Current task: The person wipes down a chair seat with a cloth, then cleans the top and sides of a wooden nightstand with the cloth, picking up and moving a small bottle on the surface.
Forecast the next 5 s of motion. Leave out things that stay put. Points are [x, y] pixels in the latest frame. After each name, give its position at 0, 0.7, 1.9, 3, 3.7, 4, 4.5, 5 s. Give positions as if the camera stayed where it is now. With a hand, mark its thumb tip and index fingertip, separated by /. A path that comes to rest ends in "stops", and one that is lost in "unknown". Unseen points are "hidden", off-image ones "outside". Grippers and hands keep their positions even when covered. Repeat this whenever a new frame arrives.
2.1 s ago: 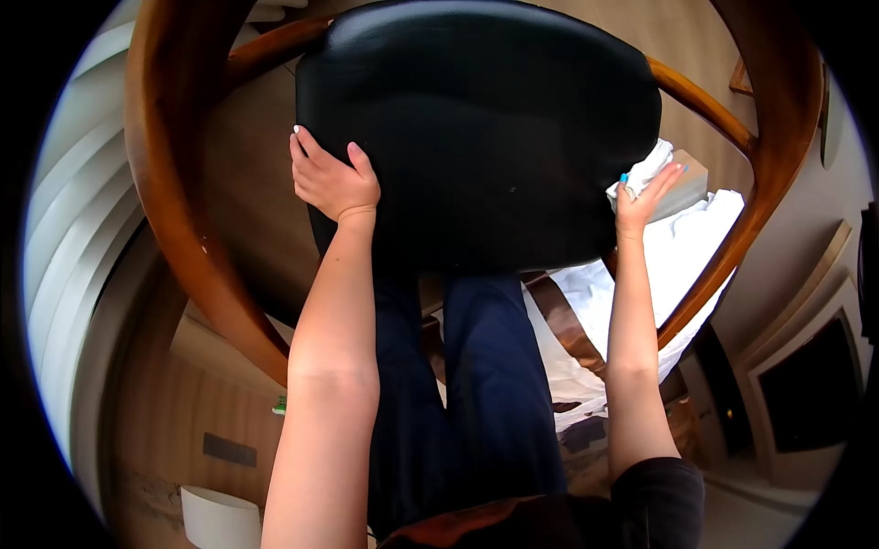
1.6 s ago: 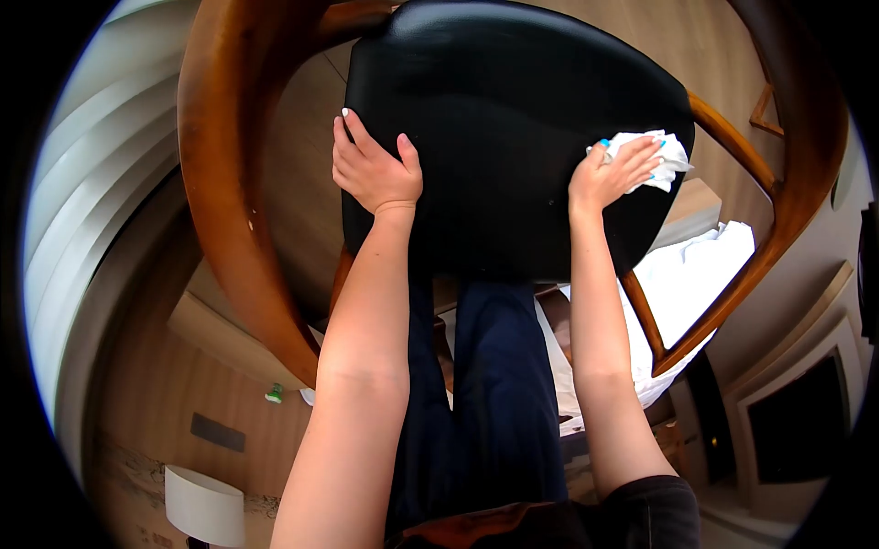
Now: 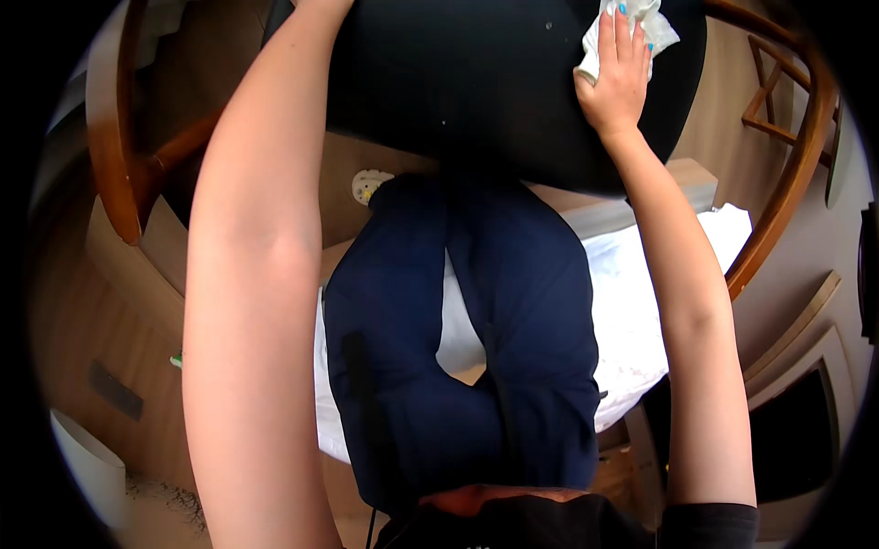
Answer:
white cleaning cloth: [632, 33] [600, 116] [715, 167] outside [544, 156] [588, 55] [578, 50] [475, 281]
left hand: outside [390, 152]/[324, 140] unknown
right hand: [584, 62]/[605, 14] [537, 165]/[557, 116] [650, 164]/[704, 153] [543, 27]/outside [492, 205]/[501, 156] [510, 85]/[545, 11] [499, 97]/[520, 20] [481, 283]/[489, 234]

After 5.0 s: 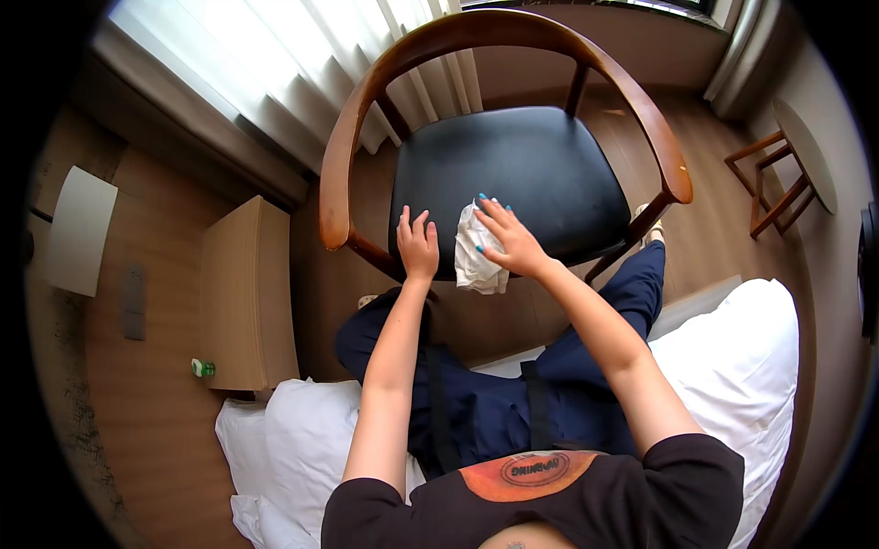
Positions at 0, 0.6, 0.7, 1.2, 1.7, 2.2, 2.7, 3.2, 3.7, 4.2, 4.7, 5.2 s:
white cleaning cloth: [481, 250] [496, 217] [500, 205] [444, 161] [407, 169] [410, 226] [419, 226] [423, 194] [481, 205] [491, 239] [419, 237] [424, 221]
left hand: [439, 227]/[431, 213] [515, 218]/[507, 195] [518, 205]/[510, 182] [455, 153]/[440, 139] [404, 152]/[397, 162] [409, 208]/[393, 210] [430, 213]/[410, 199] [446, 179]/[424, 167] [520, 207]/[508, 183] [522, 260]/[525, 236] [434, 253]/[431, 231] [435, 239]/[435, 218]
right hand: [483, 249]/[481, 210] [539, 209]/[550, 182] stops

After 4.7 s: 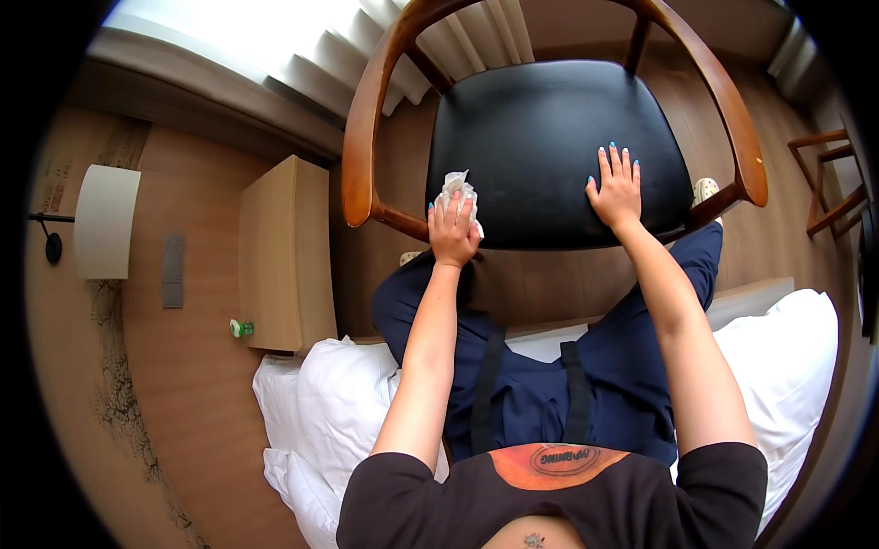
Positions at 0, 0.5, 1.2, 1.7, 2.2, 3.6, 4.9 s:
white cleaning cloth: [456, 205] [463, 185] [576, 297] [494, 375] [499, 369] [527, 380] [537, 406]
wooden armchair with black seat: [555, 151] [561, 143] [572, 128] stops
left hand: [473, 222]/[470, 198] [475, 205]/[475, 183] [569, 305]/[573, 298] [476, 373]/[497, 363] [495, 376]/[494, 357] [502, 365]/[506, 362] [504, 389]/[526, 374]
right hand: [594, 178]/[604, 150] [593, 173]/[605, 148] [613, 221]/[616, 206] [513, 379]/[520, 368] [512, 381]/[510, 371] [558, 365]/[552, 358] [550, 411]/[535, 393]

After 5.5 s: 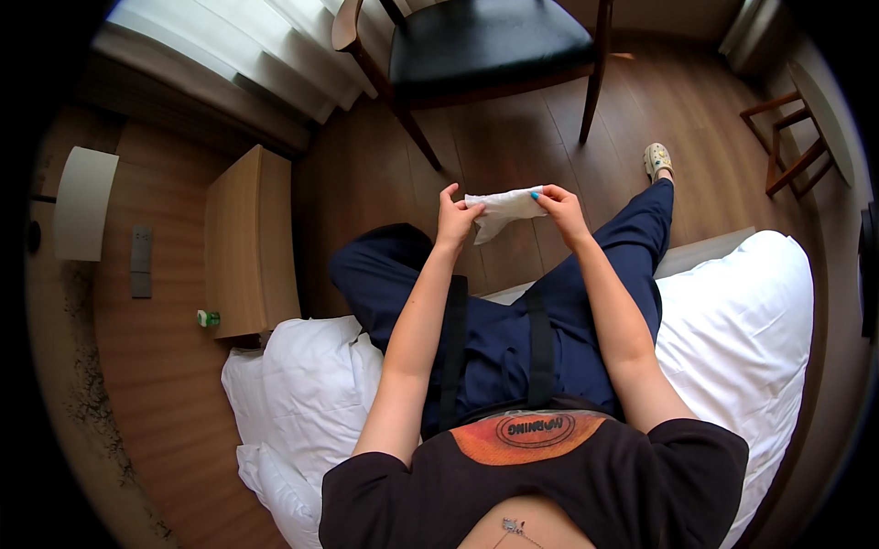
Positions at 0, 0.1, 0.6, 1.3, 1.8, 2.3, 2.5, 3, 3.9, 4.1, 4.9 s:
white cleaning cloth: [504, 209] [505, 200] [507, 214] [506, 227] [502, 211] [472, 218] [449, 211] [370, 196] [240, 200] stops
left hand: [481, 201]/[473, 189] [482, 203]/[475, 188] [452, 200]/[470, 188] [480, 220]/[488, 205] [472, 214]/[488, 209] [448, 208]/[449, 181] [423, 201]/[419, 175] [305, 210]/[307, 203] [248, 250]/[236, 254] stops
right hand: [536, 195]/[533, 194] [536, 194]/[535, 190] [546, 178]/[537, 173] [533, 205]/[519, 201] [552, 184]/[532, 172] [502, 183]/[480, 193] [469, 186]/[457, 193] [382, 172]/[372, 180] [251, 207]/[241, 205] [246, 214]/[236, 208] [245, 215]/[235, 211]

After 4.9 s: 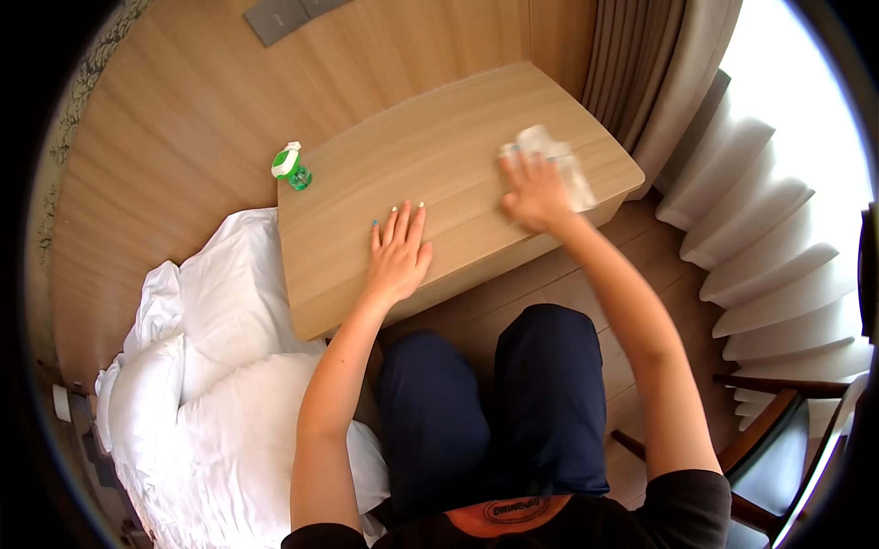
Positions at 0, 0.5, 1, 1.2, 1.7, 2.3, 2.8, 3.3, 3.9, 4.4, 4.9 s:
white cleaning cloth: [549, 169] [536, 172] [624, 157] [590, 156] [448, 220] [592, 160] [563, 122] [415, 193] [589, 119] [507, 124] [396, 184]
left hand: [424, 245]/[414, 205] [413, 244]/[404, 207] [417, 241]/[407, 207] [418, 240]/[406, 206] [416, 233]/[392, 205] [439, 248]/[407, 212] [426, 240]/[403, 200] [401, 220]/[375, 190] [409, 228]/[390, 201] [413, 227]/[389, 202] [383, 224]/[357, 195]
right hand: [508, 194]/[509, 157] [505, 195]/[497, 161] [593, 144]/[610, 125] [553, 159]/[566, 130] [410, 251]/[409, 211] [552, 163]/[564, 135] [520, 139]/[531, 106] [392, 231]/[377, 207] [563, 116]/[566, 97] [478, 142]/[479, 113] [381, 217]/[364, 193]

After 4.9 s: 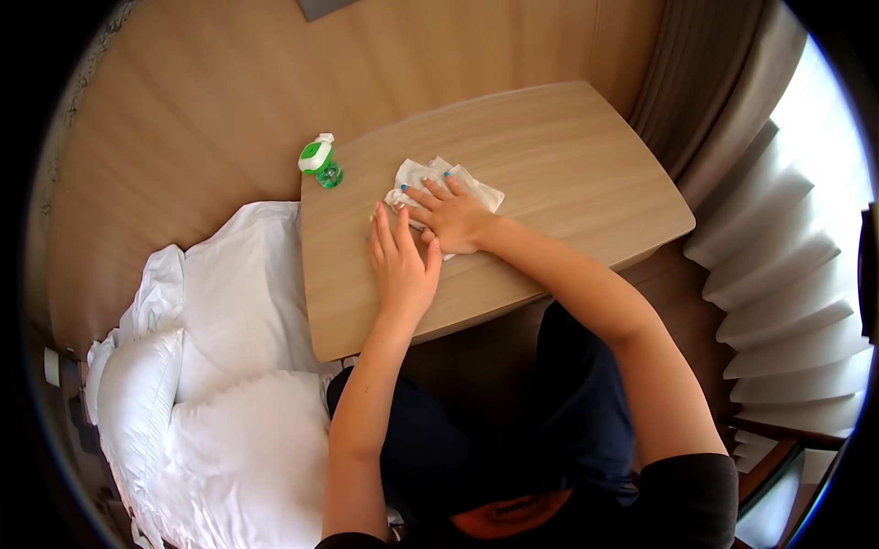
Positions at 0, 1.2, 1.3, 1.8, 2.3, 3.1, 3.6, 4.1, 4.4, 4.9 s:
white cleaning cloth: [444, 198] [609, 130] [565, 128] [450, 155] [618, 131] [588, 105] [525, 113] [441, 139] [546, 112] [611, 117]
right hand: [424, 234]/[405, 203] [575, 131]/[583, 109] [532, 135]/[538, 108] [425, 172]/[418, 148] [593, 127]/[595, 108] [560, 97]/[572, 83] [489, 116]/[500, 96] [418, 156]/[411, 135] [518, 119]/[519, 100] [586, 108]/[594, 93]

